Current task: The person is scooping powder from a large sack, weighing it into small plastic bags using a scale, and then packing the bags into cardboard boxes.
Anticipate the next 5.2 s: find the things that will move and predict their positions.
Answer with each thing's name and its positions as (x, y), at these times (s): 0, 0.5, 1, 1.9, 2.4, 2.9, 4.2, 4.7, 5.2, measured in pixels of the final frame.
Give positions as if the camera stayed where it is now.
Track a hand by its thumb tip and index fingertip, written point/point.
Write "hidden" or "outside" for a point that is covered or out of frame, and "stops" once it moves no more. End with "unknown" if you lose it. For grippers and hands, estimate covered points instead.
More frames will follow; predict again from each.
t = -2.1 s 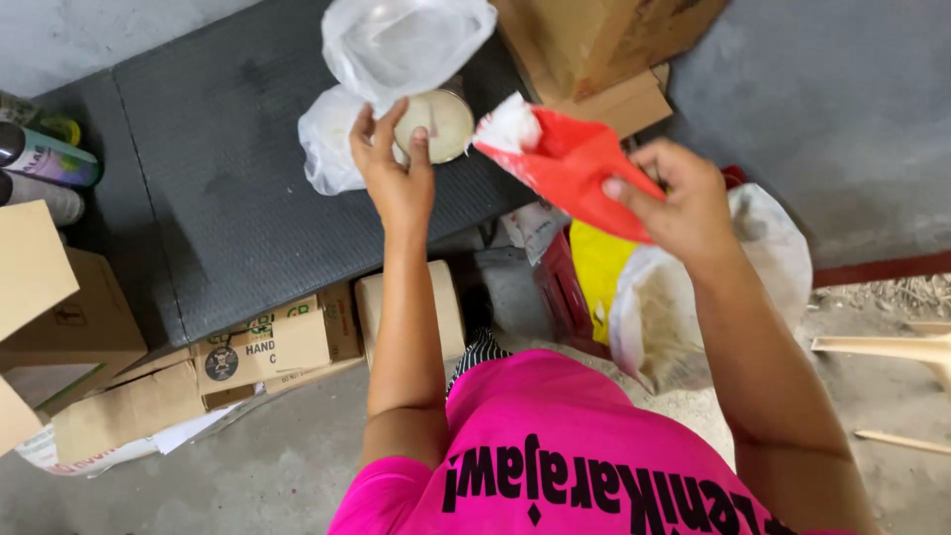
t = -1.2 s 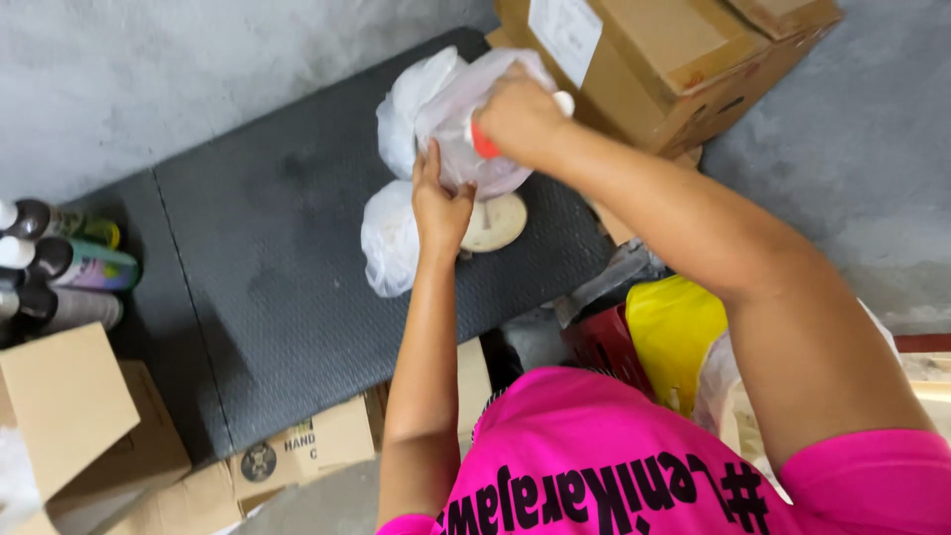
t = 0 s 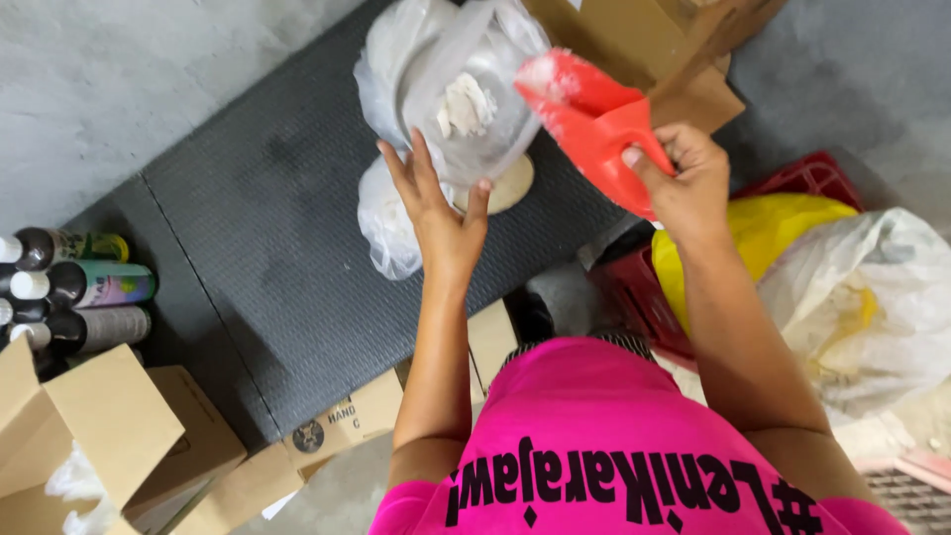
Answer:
red plastic scoop: (597, 128) (778, 181) outside (876, 403) (902, 417) (810, 374) (798, 385) (867, 404) (928, 413)
left hand: (492, 185)/(419, 133) (676, 249)/(636, 183) (864, 391)/(868, 327) (793, 349)/(758, 338) (796, 388)/(774, 379) (790, 408)/(769, 400) (807, 423)/(781, 416) (796, 413)/(750, 413) (717, 343)/(680, 356)
right hand: (629, 150)/(640, 146) (804, 234)/(824, 238) outside (886, 429)/(900, 415) (915, 439)/(928, 430) (825, 403)/(829, 388) (809, 409)/(817, 389) (882, 430)/(900, 429) outside

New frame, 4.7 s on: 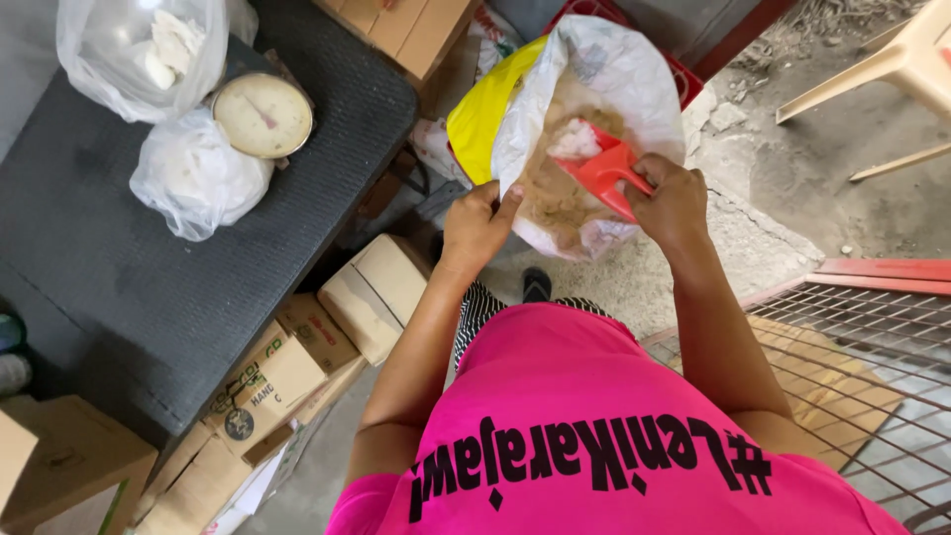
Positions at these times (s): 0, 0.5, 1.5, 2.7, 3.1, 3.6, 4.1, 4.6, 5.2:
red plastic scoop: (603, 166) (550, 118) (164, 46) (173, 15) (281, 7) (488, 47) (642, 130) (575, 168) (561, 156)
translucent plastic bag with handles: (144, 52) (144, 52) (170, 88) (152, 47) stops
left hand: (517, 187)/(497, 209) (371, 130)/(374, 164) (168, 131)/(128, 107) (54, 95)/(1, 73) (177, 76)/(124, 43) (363, 91)/(325, 52) (510, 154)/(495, 120) (524, 172)/(514, 144) (527, 176)/(518, 146)
right hand: (622, 184)/(635, 177) (588, 142)/(601, 131) (166, 20)/(150, 17) (211, 13)/(215, 1) (336, 21)/(333, 2) (536, 64)/(548, 57) (678, 154)/(689, 153) (593, 189)/(594, 171) (581, 181)/(581, 166)

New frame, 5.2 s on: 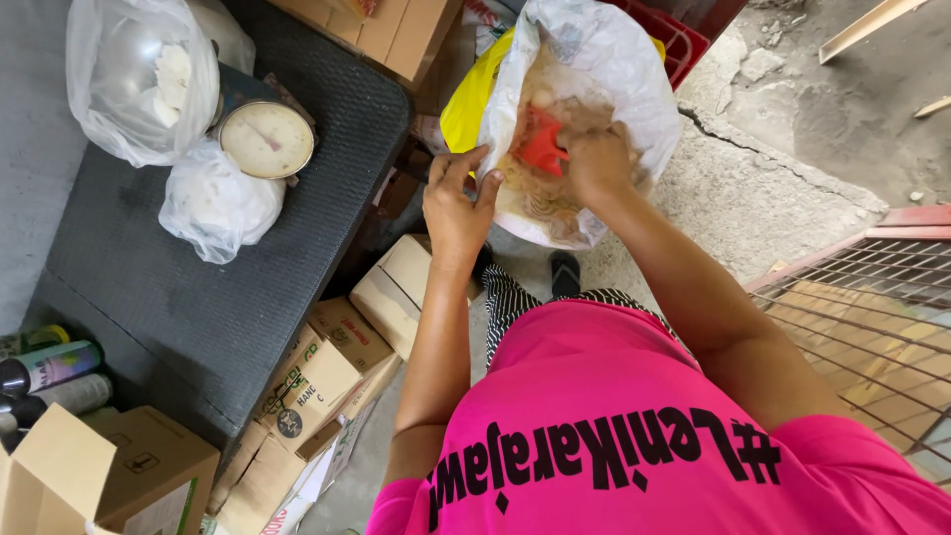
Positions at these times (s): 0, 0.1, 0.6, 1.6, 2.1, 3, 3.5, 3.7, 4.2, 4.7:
red plastic scoop: (541, 143) (543, 140) (541, 143) (326, 119) (89, 121) (86, 115) (282, 70) (391, 66) (583, 122) (556, 168)
left hand: (499, 176)/(484, 148) (498, 176)/(482, 150) (493, 172)/(479, 147) (245, 187)/(207, 172) (156, 219)/(105, 213) (115, 208)/(63, 208) (275, 167)/(210, 145) (354, 170)/(294, 142) (461, 178)/(410, 145) (480, 195)/(453, 173)
right hand: (565, 165)/(562, 149) (566, 165)/(564, 148) (565, 163)/(563, 152) (373, 124)/(379, 102) (118, 109)/(100, 92) (120, 97)/(110, 89) (336, 78)/(339, 65) (447, 81)/(453, 69) (625, 141)/(641, 133) (586, 186)/(584, 170)

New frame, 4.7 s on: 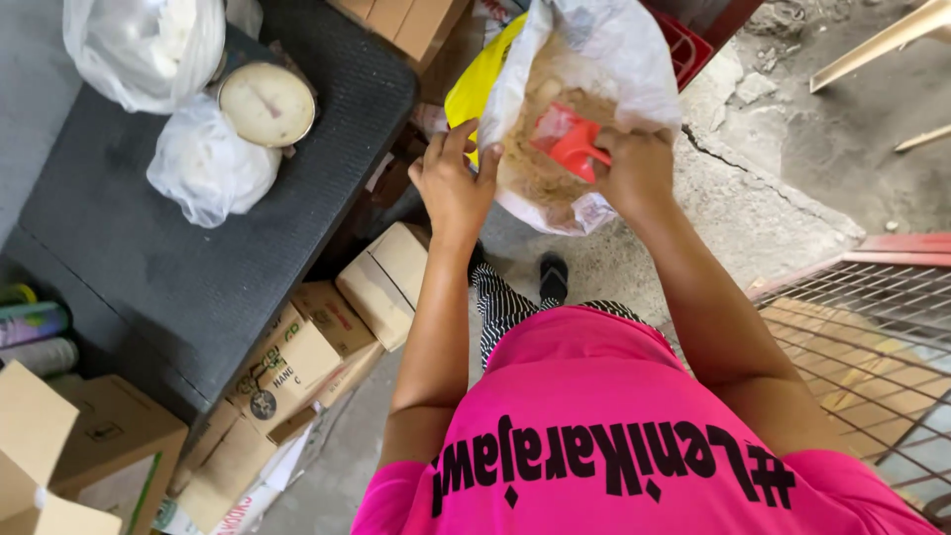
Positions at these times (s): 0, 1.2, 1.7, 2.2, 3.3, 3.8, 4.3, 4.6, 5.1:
red plastic scoop: (571, 141) (550, 137) (584, 147) (562, 118) (105, 30) (118, 28) (132, 25) (140, 24) outside
translucent plastic bag with handles: (146, 48) (146, 48) (146, 48) (146, 48) (100, 93) (129, 96) (116, 63) stops
left hand: (499, 151)/(476, 126) (511, 168)/(498, 142) (510, 165)/(497, 141) (432, 150)/(412, 132) (137, 141)/(85, 132) (143, 119)/(106, 118) (107, 127)/(53, 122) (142, 107)/(72, 95) (319, 78)/(257, 42)
right hand: (596, 162)/(597, 146) (564, 157)/(565, 136) (608, 167)/(615, 155) (603, 134)/(616, 126) (132, 16)/outside unknown

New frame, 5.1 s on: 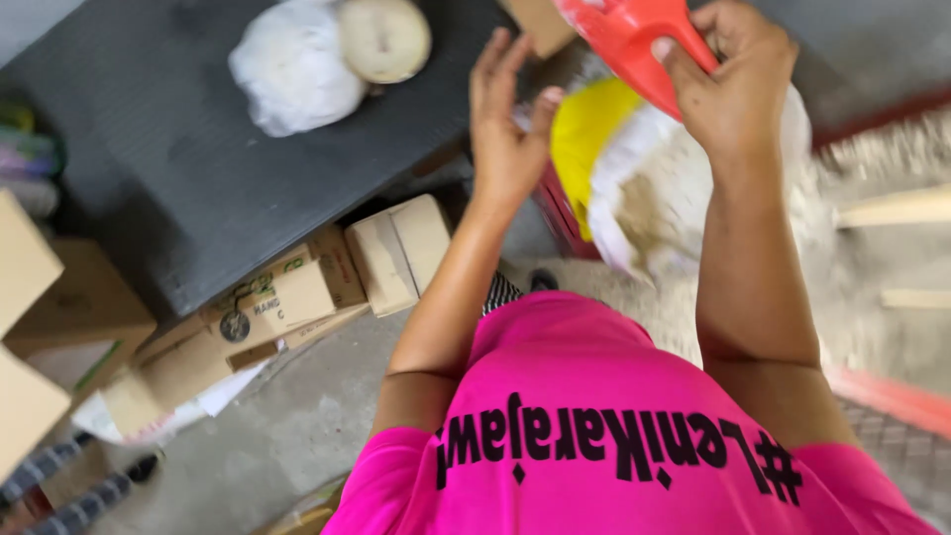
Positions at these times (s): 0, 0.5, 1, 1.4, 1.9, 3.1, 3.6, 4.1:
red plastic scoop: (639, 36) (769, 208) (690, 175) (693, 191) (734, 212) hidden hidden hidden
left hand: (553, 92)/(525, 38) (645, 215)/(663, 181) (639, 216)/(659, 180) (635, 214)/(653, 177) (616, 190)/(622, 145) (310, 46)/(266, 12) (324, 34)/(291, 10) (298, 50)/(254, 20)
right hand: (672, 49)/(684, 45) (785, 243)/(798, 242) (702, 198)/(695, 187) (706, 215)/(715, 195) (763, 240)/(780, 236) unknown

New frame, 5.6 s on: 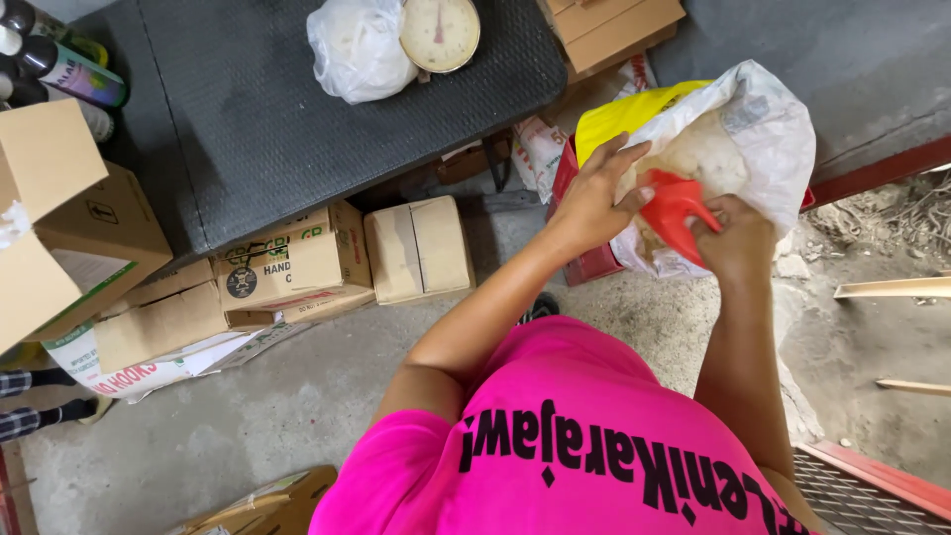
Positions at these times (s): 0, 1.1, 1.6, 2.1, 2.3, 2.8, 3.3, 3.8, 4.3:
red plastic scoop: (678, 213) (697, 193) (697, 193) hidden hidden hidden hidden hidden hidden
left hand: (647, 194)/(644, 145) (419, 183)/(396, 134) outside outside outside outside outside outside outside
right hand: (695, 221)/(709, 206) (435, 150)/(436, 130) outside outside outside outside outside outside outside

